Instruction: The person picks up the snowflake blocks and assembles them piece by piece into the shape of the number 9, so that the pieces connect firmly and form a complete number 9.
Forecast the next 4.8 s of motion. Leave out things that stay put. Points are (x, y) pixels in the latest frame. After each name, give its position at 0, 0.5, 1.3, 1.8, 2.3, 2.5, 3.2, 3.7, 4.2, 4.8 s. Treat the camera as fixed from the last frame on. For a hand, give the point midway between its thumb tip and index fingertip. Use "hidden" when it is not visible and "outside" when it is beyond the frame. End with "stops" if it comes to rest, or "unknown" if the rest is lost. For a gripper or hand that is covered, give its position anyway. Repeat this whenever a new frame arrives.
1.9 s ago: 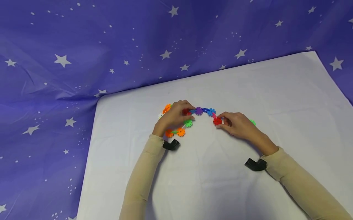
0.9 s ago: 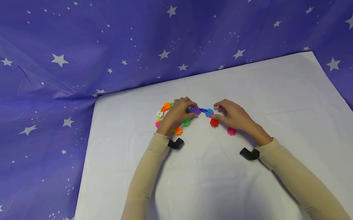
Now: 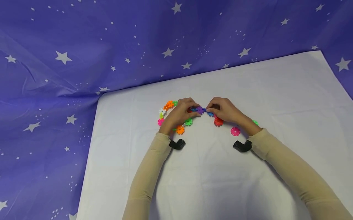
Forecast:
pink snowflake block: (236, 131) (236, 131) (235, 128) (227, 124) (223, 125) (223, 125) (222, 126) (221, 127) (221, 125) (220, 123)
blue snowflake block: hidden (242, 122) (242, 122) (242, 122) (242, 122) (242, 122) (242, 122) (242, 122) (241, 121) (235, 124)
left hand: (200, 111) (199, 110) (204, 110) (218, 121) stops
right hand: (206, 110) (230, 112) (235, 129) (226, 126) (223, 126) (223, 126) (221, 129) (219, 130) (237, 121) (237, 124)

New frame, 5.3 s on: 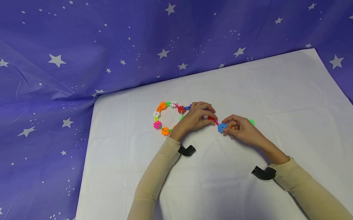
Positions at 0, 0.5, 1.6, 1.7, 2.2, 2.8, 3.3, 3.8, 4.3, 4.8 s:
green snowflake block: (251, 123) (251, 123) (251, 123) (251, 123) (239, 127) (225, 131) (224, 133) stops
left hand: (215, 122) (216, 122) (216, 122) (217, 124) (220, 129) stops
right hand: (222, 127) (221, 127) (246, 123) (250, 124) (241, 130) (226, 133) (223, 137) stops

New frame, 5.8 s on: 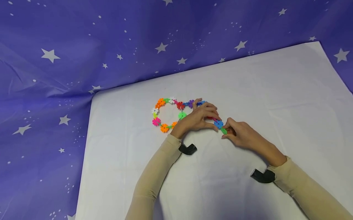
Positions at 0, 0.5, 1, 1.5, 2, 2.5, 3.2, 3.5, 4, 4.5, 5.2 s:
multicolored snowflake block assembly: (180, 106) (180, 106) (181, 106) (182, 106) (191, 107) (199, 110) (206, 109) stops
pink snowflake block: hidden hidden (213, 123) (214, 125) (216, 135) (217, 147) (212, 153) (209, 154) (210, 154) (210, 156) hidden
blue snowflake block: (218, 124) (218, 124) (216, 128) (216, 131) (218, 141) (217, 154) (210, 160) (208, 161) (208, 161) (209, 163) (203, 162)
green snowflake block: (223, 131) (223, 131) (221, 135) (220, 139) (219, 150) (217, 163) (207, 169) (205, 170) (205, 170) (206, 172) (198, 169)
left hand: (220, 126) (219, 127) (189, 108) (158, 107) (165, 103) (171, 105) (181, 102) (180, 104) (187, 115) (212, 151) (217, 148)
right hand: (224, 135) (223, 135) (221, 139) (218, 134) (215, 132) (215, 132) (215, 140) (216, 127) (209, 111) (209, 119) (210, 120)

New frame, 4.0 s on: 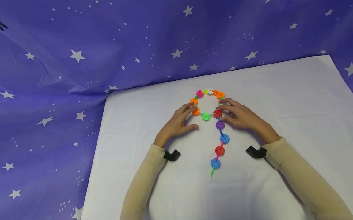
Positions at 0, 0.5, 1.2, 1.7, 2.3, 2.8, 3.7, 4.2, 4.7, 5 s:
pink snowflake block: (218, 157) (219, 158) hidden hidden hidden hidden (204, 154) (207, 154) (210, 155) (212, 156)
blue snowflake block: (216, 164) (217, 165) (211, 164) (205, 164) (204, 163) (203, 159) (200, 158) (202, 158) (205, 160) (207, 161)
green snowflake block: (212, 172) (214, 174) (206, 171) (199, 169) (198, 167) (197, 162) (194, 164) (198, 163) (199, 164) (202, 165)
left hand: (197, 117) (221, 153) (225, 151) (221, 149) (221, 147) (222, 144) (201, 163) (206, 165) stops
right hand: (218, 115) (218, 122) (219, 124) (219, 122) (219, 121) (219, 122) (225, 103) stops

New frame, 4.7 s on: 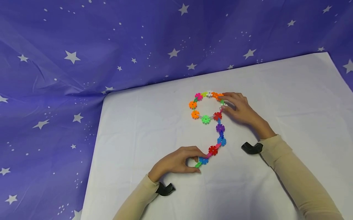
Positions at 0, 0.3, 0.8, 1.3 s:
right hand: (220, 104) (222, 104) (219, 152) (219, 114)

